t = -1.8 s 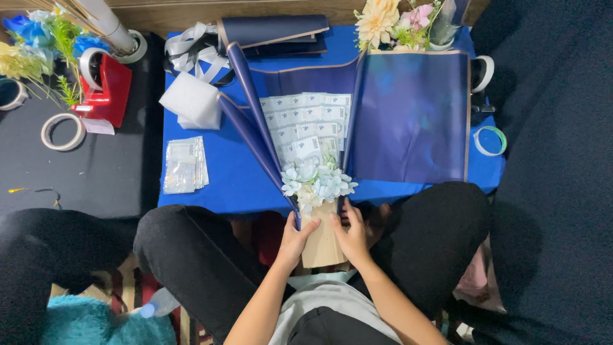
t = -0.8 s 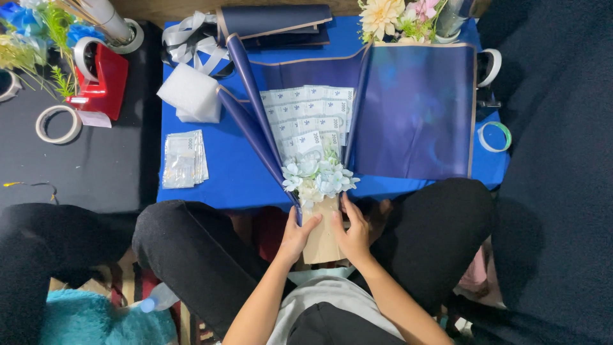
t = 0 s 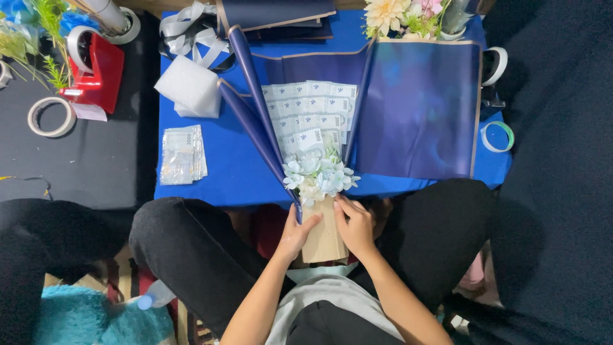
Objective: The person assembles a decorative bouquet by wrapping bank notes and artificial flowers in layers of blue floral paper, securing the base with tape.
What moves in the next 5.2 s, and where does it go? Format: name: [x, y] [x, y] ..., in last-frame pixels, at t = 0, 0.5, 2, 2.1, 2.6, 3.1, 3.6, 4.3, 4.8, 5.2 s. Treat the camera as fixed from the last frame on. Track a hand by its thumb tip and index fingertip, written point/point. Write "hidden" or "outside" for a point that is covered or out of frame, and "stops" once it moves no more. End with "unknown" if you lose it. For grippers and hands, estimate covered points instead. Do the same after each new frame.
left hand: [331, 211]/[300, 198] [326, 213]/[300, 198] [319, 215]/[294, 202] [322, 214]/[322, 204] [332, 206]/[326, 202] [328, 208]/[320, 208] stops
right hand: [336, 204]/[333, 195] [338, 201]/[347, 192] [332, 206]/[348, 189] [330, 206]/[345, 189] [335, 211]/[336, 193] [330, 211]/[332, 194] [331, 212]/[333, 194] [331, 210]/[333, 195] [332, 210]/[325, 198] [332, 209]/[326, 200]

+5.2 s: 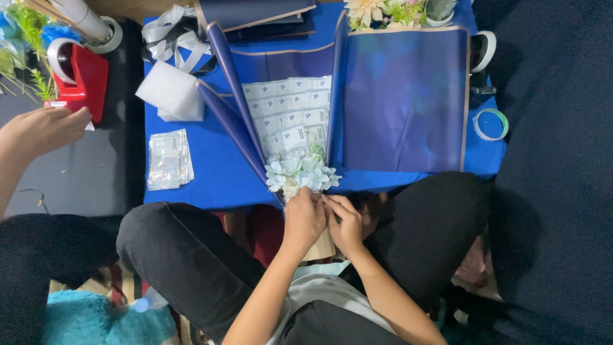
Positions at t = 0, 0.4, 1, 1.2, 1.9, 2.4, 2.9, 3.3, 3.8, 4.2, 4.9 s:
left hand: [321, 203]/[316, 202] [316, 207]/[312, 203] [316, 209]/[308, 206] [316, 209]/[308, 205] [313, 210]/[307, 204] [310, 217]/[315, 216] [304, 221]/[308, 210] [307, 222]/[310, 212] [307, 217]/[310, 209] [308, 217]/[312, 208] [304, 218]/[291, 209]
right hand: [326, 205]/[320, 197] [326, 208]/[317, 195] [324, 205]/[332, 194] [322, 204]/[328, 198] [319, 196]/[325, 200] [316, 195]/[323, 198] [318, 198]/[327, 195] [321, 194]/[326, 198] stops

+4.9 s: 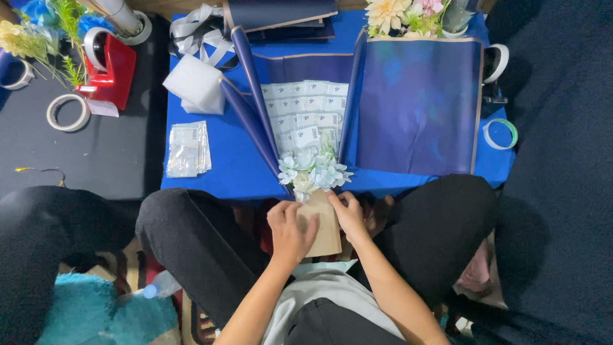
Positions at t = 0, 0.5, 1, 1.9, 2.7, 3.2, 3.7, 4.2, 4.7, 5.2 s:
banknote and flower bouquet in blue wrap: [306, 138] [308, 139] [308, 141] [308, 140] [312, 132] [313, 128] [325, 130] [323, 129] [320, 129] [321, 136]
left hand: [313, 215]/[302, 206] [320, 208]/[307, 202] [322, 209]/[311, 202] [318, 211]/[312, 199] [318, 198]/[313, 193] [283, 161]/[274, 139] [305, 144]/[309, 131] [298, 143]/[298, 126] [290, 138]/[287, 121] [286, 135]/[280, 118]
right hand: [329, 193]/[334, 201] [331, 194]/[334, 203] [332, 201]/[336, 202] [335, 127]/[334, 107] [350, 127]/[351, 110] [343, 132]/[346, 110] [343, 130]/[344, 111] [353, 135]/[355, 114] [358, 132]/[362, 114] [364, 132]/[369, 113]

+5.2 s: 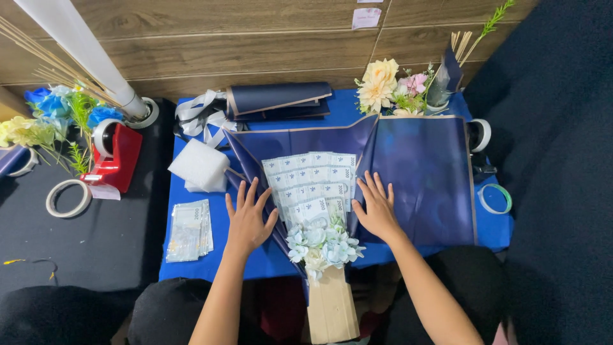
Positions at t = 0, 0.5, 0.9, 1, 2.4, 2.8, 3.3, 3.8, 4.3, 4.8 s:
left hand: [276, 210]/[270, 191] [263, 204]/[257, 187] [263, 203]/[253, 183] [266, 205]/[255, 184] [268, 208]/[252, 184] [254, 198]/[244, 177] [278, 214]/[277, 205] [264, 203]/[265, 192] [253, 193]/[252, 179] [253, 233]/[238, 213]
right hand: [354, 201]/[357, 181] [353, 196]/[357, 177] [353, 195]/[358, 176] [353, 195]/[358, 176] [351, 197]/[362, 170] [357, 185]/[367, 162] [339, 205]/[340, 201] [359, 183]/[356, 171] [358, 175]/[362, 157] [416, 182]/[431, 162]

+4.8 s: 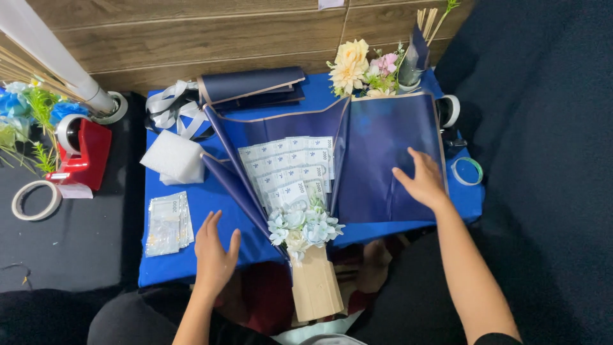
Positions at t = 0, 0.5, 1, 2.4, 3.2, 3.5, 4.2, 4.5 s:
navy gold-edged wrapping paper sheet: [393, 157] [393, 157] [399, 162] [415, 188] [384, 192] [381, 195] [385, 202] [390, 201]
left hand: [237, 232]/[220, 212] [261, 252]/[237, 236] [273, 281]/[252, 269] [385, 256]/[373, 241] [368, 244]/[358, 239] [356, 240]/[352, 239] [361, 247]/[347, 232] [365, 247]/[352, 230]
right hand: [396, 169]/[410, 149] [429, 187]/[454, 173] [441, 181]/[446, 176] [432, 201]/[442, 213] [354, 210]/[371, 217] [391, 195]/[404, 195] [387, 210]/[398, 198] [390, 211]/[396, 201]

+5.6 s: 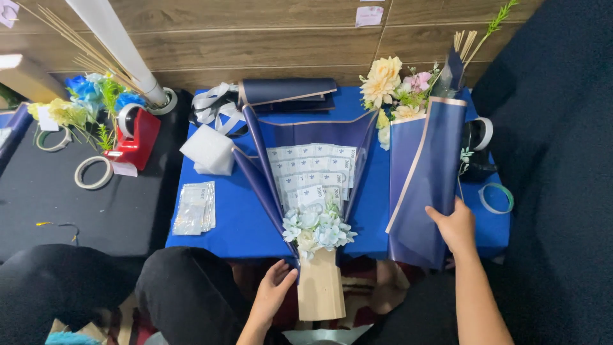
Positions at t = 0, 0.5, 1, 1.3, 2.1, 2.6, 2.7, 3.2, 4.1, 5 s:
banknote and flower bouquet in blue wrap: [310, 196] [316, 192] [319, 189] [319, 182] [311, 186] [313, 186] [313, 186] [314, 185] [316, 184] [321, 186]
navy gold-edged wrapping paper sheet: [424, 182] [446, 182] [408, 217] [401, 210] [414, 191] [410, 194] [410, 193] [410, 190] [414, 173] [414, 173]
left hand: [295, 271]/[284, 260] [322, 257]/[314, 252] [323, 255]/[315, 244] [322, 257]/[315, 244] [318, 250]/[312, 242] [320, 250]/[314, 242] [321, 249]/[316, 241] [319, 246]/[303, 243] [311, 245]/[300, 241] [312, 246]/[311, 242]
right hand: [428, 207]/[442, 195] [435, 211]/[452, 200] [405, 230]/[415, 225] [385, 226]/[392, 219] [391, 228]/[407, 223] [394, 223]/[393, 214] [400, 220]/[396, 213] [401, 217]/[391, 210] [384, 225]/[403, 209] [330, 257]/[333, 245]

